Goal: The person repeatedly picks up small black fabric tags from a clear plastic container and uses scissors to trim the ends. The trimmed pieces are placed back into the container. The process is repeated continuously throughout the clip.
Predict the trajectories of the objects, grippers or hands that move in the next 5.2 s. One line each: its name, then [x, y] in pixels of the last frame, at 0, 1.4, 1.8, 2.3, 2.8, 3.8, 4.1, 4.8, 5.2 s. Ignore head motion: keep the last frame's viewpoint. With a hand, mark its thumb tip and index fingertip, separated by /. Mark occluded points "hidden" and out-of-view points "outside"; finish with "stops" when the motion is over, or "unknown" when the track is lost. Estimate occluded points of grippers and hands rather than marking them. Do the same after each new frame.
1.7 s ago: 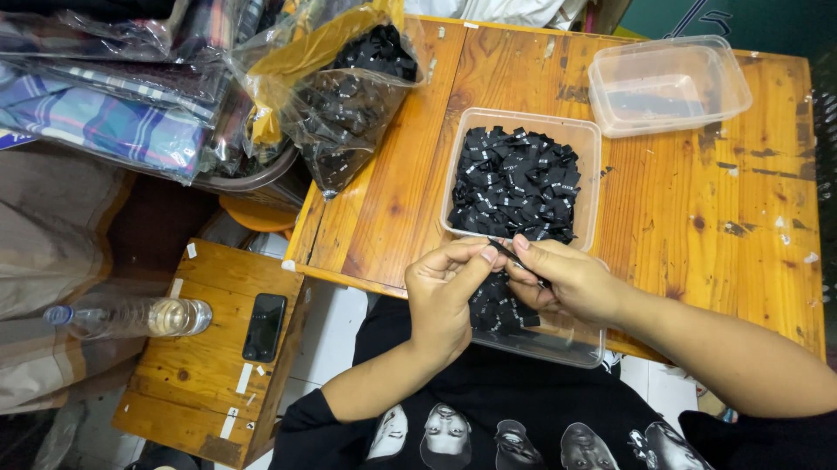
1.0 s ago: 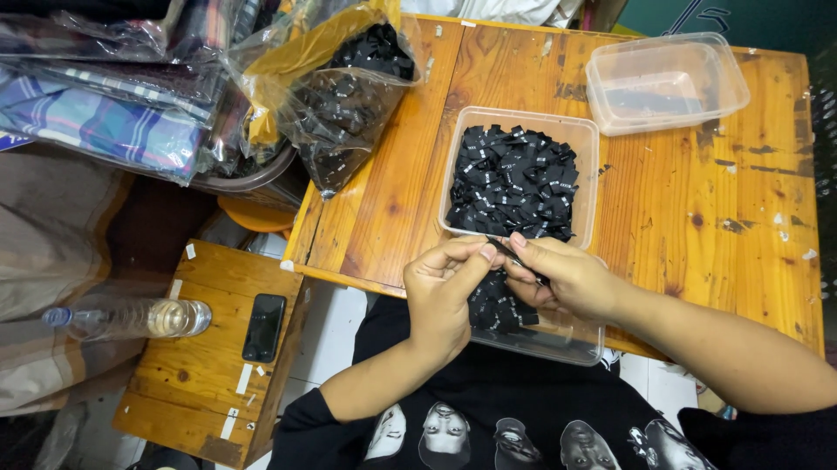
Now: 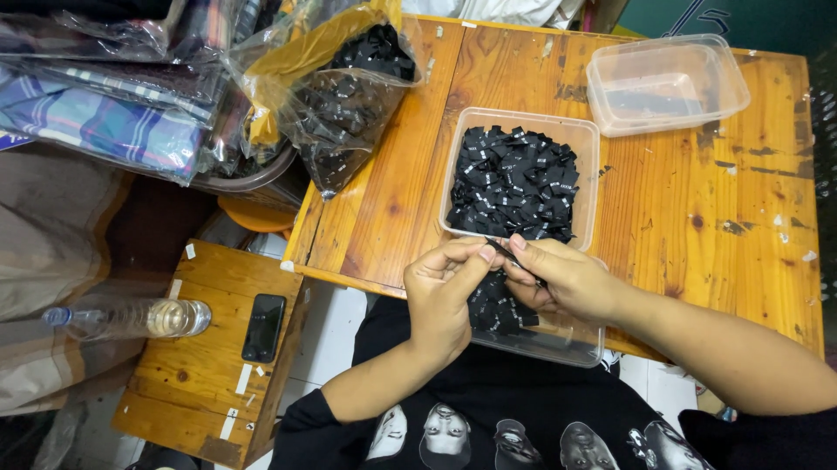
black thread snips: [517, 261] [515, 260] [515, 261] [515, 262] [545, 221] [556, 221] [557, 220] [519, 261] [519, 262]
right hand: [511, 236]/[528, 286] [510, 237]/[525, 287] [511, 236]/[523, 287] [510, 237]/[523, 286] [547, 219]/[526, 254] [518, 245]/[515, 244] [523, 240]/[515, 239] [522, 235]/[529, 293] [519, 233]/[533, 293]

